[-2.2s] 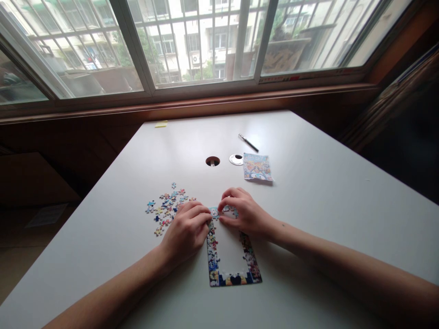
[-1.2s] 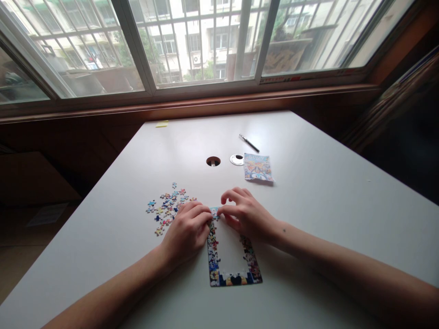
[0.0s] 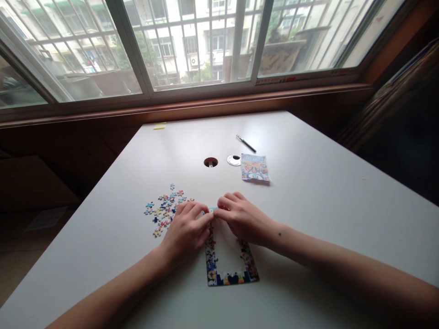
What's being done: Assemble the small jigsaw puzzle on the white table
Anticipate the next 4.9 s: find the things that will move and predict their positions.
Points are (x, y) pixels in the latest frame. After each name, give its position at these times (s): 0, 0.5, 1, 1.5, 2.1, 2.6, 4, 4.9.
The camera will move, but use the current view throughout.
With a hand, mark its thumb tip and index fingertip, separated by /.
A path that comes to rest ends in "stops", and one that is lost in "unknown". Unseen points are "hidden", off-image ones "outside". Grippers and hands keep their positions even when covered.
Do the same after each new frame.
pale blue and white puzzle piece: (172, 186) (172, 186) (172, 186) (172, 186) (167, 189) (174, 191) (219, 215) (219, 215)
left hand: (205, 223)/(214, 219) (205, 224)/(215, 220) (166, 187)/(166, 187) (154, 188)/(154, 190) (169, 188)/(171, 189) (175, 192)/(176, 191) (211, 225)/(220, 223) (212, 226)/(220, 223)
right hand: (224, 213)/(217, 217) (232, 199)/(221, 201) (234, 193)/(229, 195) (230, 192)/(232, 194) (229, 193)/(232, 194) (229, 193)/(231, 193) (230, 214)/(229, 217) (230, 214)/(229, 217)

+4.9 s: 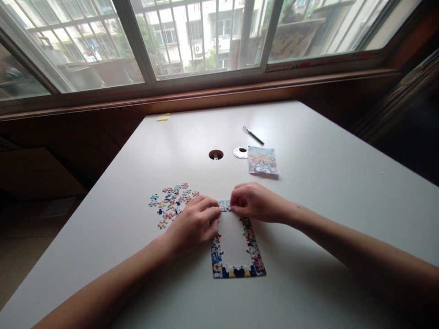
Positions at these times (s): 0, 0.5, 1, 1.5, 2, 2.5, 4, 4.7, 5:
left hand: (217, 219)/(226, 217) (218, 219)/(225, 217) (217, 219)/(223, 214) (219, 213)/(223, 206) (218, 205)/(212, 204) (214, 215)/(225, 213) (219, 223)/(228, 215) stops
right hand: (236, 208)/(235, 211) (235, 207)/(235, 211) (238, 208)/(236, 210) (230, 209)/(228, 210) (228, 208)/(226, 208) (237, 206)/(236, 208) (235, 206)/(242, 213) (237, 199)/(230, 203) (234, 204)/(229, 204)

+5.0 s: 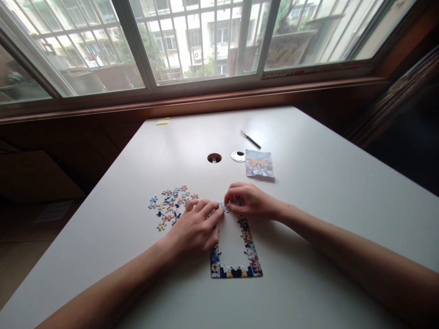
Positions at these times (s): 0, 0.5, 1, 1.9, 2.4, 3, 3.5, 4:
light blue patterned puzzle piece: hidden (189, 223) (189, 223) (189, 223) (190, 225) (219, 216) (232, 208) (230, 202)
left hand: (218, 228)/(224, 216) (172, 195)/(171, 198) (154, 199)/(153, 200) (158, 206)/(161, 209) (186, 228)/(192, 226) (221, 220)/(218, 215) (234, 212)/(232, 209) (229, 207)/(230, 201)
right hand: (232, 206)/(227, 206) (236, 188)/(236, 188) (239, 184)/(244, 183) (236, 185)/(240, 186) (236, 185)/(240, 185) (238, 200)/(237, 197) (239, 204)/(238, 200) (238, 205)/(234, 198)

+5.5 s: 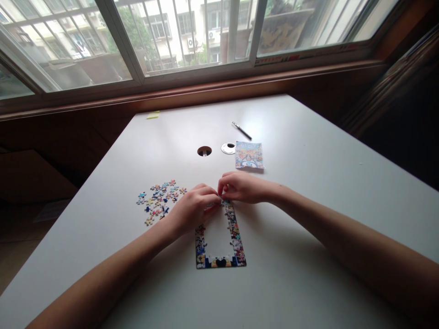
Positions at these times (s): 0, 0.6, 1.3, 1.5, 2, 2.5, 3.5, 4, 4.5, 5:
left hand: (218, 206)/(223, 207) (218, 205)/(223, 208) (214, 214)/(219, 213) (213, 213)/(220, 211) (209, 208)/(218, 209) (207, 208)/(220, 211) (212, 205)/(217, 205) (210, 206)/(220, 205) (203, 209)/(215, 204) (200, 202)/(204, 206)

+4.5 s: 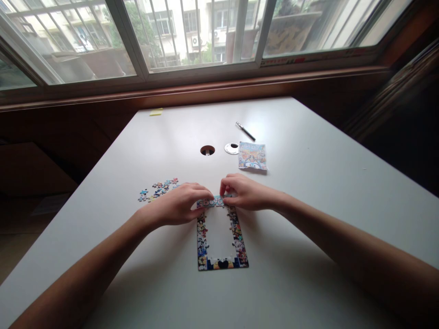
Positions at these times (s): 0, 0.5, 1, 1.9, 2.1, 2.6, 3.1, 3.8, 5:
left hand: (206, 209)/(218, 204) (202, 201)/(206, 206) (203, 201)/(210, 206) (203, 201)/(218, 205) (203, 200)/(218, 206) (204, 206)/(217, 207) (199, 198)/(215, 202) (145, 203)/(151, 206) (143, 201)/(154, 202)
right hand: (226, 200)/(223, 197) (224, 201)/(223, 198) (224, 201)/(223, 199) (224, 202)/(224, 200) (222, 202)/(224, 200) (221, 201)/(224, 200) (223, 200)/(223, 199) (229, 178)/(227, 178) (227, 180)/(225, 180)

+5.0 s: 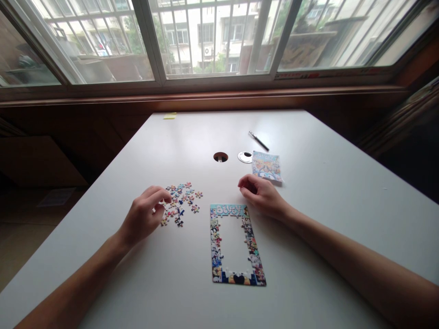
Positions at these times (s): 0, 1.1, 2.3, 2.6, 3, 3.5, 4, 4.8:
blue multicolored puzzle piece: (190, 198) (190, 198) (189, 197) (182, 188) (213, 221) (214, 222) (215, 216) (225, 221)
left hand: (158, 203)/(170, 205) (174, 199)/(182, 189) (186, 197)/(193, 194) (183, 195)/(183, 187) (214, 226)/(213, 214) (214, 227)/(215, 216) (213, 224)/(211, 217) (210, 231)/(221, 223)
right hand: (242, 189)/(240, 189) (241, 190)/(240, 189) (241, 191)/(238, 190) (239, 191)/(237, 190) (218, 226)/(214, 225) (219, 224)/(220, 223) (221, 220)/(219, 221) (232, 218)/(230, 219)

